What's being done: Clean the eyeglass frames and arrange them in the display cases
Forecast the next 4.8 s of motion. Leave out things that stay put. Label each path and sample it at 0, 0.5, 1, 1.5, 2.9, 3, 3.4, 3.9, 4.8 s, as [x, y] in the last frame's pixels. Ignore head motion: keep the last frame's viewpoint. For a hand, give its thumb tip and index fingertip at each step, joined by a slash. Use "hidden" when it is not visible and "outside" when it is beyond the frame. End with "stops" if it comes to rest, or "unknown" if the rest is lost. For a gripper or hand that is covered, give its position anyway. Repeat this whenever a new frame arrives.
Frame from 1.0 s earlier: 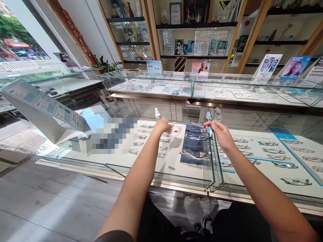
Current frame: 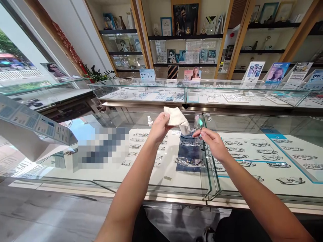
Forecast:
cream cleaning cloth: [176, 118] [189, 126] [191, 126] [194, 128] [192, 132] [193, 132] [192, 133] [191, 129] [197, 137]
thin dark-rimmed eyeglasses: [201, 126] [197, 128] [196, 131] [195, 135] [194, 139] [196, 138] [194, 142] [209, 125] [203, 125]
left hand: [171, 113]/[171, 114] [185, 122]/[188, 124] [195, 130]/[187, 124] [196, 131]/[195, 130] [191, 127]/[190, 135] [192, 130]/[192, 135] [192, 125]/[192, 138] [188, 122]/[191, 135] [202, 134]/[203, 130]
right hand: [201, 132]/[194, 138] [198, 134]/[191, 140] [195, 137]/[189, 144] [195, 139]/[190, 146] [194, 141]/[191, 150] [196, 138]/[194, 147] [192, 142]/[190, 151] [210, 125]/[204, 131] [202, 129]/[198, 131]

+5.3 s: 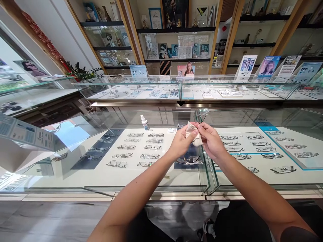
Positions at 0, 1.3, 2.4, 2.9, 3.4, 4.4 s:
cream cleaning cloth: [194, 134] [186, 127] [151, 142] [151, 142] [151, 142] hidden
thin dark-rimmed eyeglasses: [199, 121] [208, 118] [189, 131] [189, 130] [187, 122] [194, 77]
left hand: [200, 131]/[201, 127] [179, 117]/[182, 122] [194, 134]/[187, 112] [195, 137]/[189, 120] [193, 129]/[182, 116] [194, 86]/[172, 70]
right hand: [197, 125]/[196, 129] [210, 118]/[208, 120] [197, 129]/[196, 133] [197, 131]/[199, 135] [212, 117]/[206, 117] [206, 90]/[212, 72]

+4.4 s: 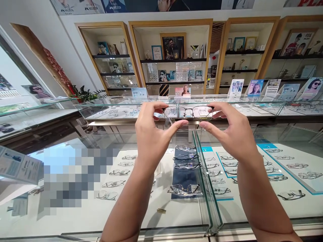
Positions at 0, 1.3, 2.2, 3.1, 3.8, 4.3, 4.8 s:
left hand: [188, 120]/[169, 107] [187, 118]/[174, 104] [187, 118]/[174, 104] [188, 118]/[174, 102] [184, 114]/[170, 99] [186, 116]/[169, 102] [189, 118]/[170, 104]
right hand: [200, 123]/[204, 107] [206, 117]/[214, 104] [209, 119]/[212, 104] [209, 118]/[213, 103] [209, 117]/[208, 99] [204, 116]/[209, 97] [205, 113]/[209, 97]

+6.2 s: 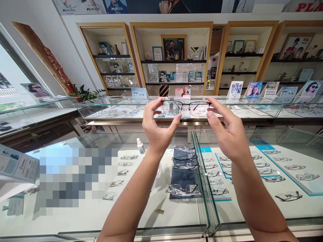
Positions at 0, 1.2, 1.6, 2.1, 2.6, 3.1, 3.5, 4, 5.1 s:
thin dark-rimmed eyeglasses: [186, 108] [187, 107] [188, 109] [190, 111] [192, 112] [189, 109] stops
left hand: [180, 115]/[163, 99] [181, 116]/[165, 100] [182, 118]/[165, 102] [186, 119]/[168, 105] [188, 120]/[171, 107] [186, 118]/[169, 104] [182, 116]/[165, 101] [183, 117]/[166, 101] [184, 117]/[170, 102]
right hand: [207, 112]/[205, 96] [207, 112]/[205, 96] [205, 112]/[204, 97] [206, 111]/[205, 96] [204, 111]/[203, 98] [206, 109]/[205, 98] [210, 107]/[207, 101] [213, 107]/[208, 104] [214, 110]/[207, 108]

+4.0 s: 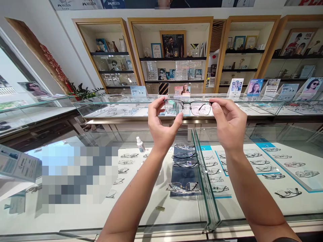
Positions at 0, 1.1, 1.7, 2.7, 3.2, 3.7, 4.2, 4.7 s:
thin dark-rimmed eyeglasses: [187, 107] [187, 107] [188, 108] [186, 117] [190, 111] [184, 109] [189, 143] [190, 168]
left hand: [183, 115]/[165, 98] [184, 114]/[169, 99] [184, 116]/[172, 99] [190, 127]/[178, 93] [185, 117]/[184, 119] [191, 117]/[187, 122] [185, 145]/[184, 148] [188, 171]/[189, 168]
right hand: [213, 104]/[208, 101] [214, 107]/[207, 105] [214, 109]/[207, 106] [190, 121]/[192, 127] [195, 115]/[195, 118] [188, 120]/[182, 119] [200, 110]/[199, 114] [197, 109]/[202, 117]

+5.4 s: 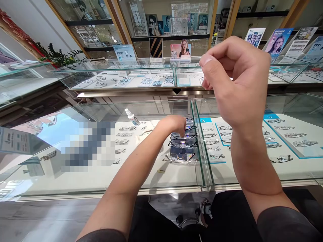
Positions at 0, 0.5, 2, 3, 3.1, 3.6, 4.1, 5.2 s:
black round-rimmed eyeglasses: [183, 143] [183, 137] [166, 51] [155, 63] [156, 63] [152, 52] [161, 58] [160, 54]
left hand: [182, 141]/[182, 136] [183, 138]/[184, 135] [183, 74]/[178, 85] [173, 76]/[166, 84] [173, 77]/[166, 85] [174, 74]/[168, 84] [178, 73]/[172, 84] [176, 71]/[169, 83]
right hand: [198, 56]/[205, 75] [196, 62]/[199, 80] [180, 81]/[185, 87] [223, 52]/[217, 58] [223, 52]/[217, 58] [220, 56]/[211, 45] [189, 77]/[184, 58] [224, 52]/[220, 39]

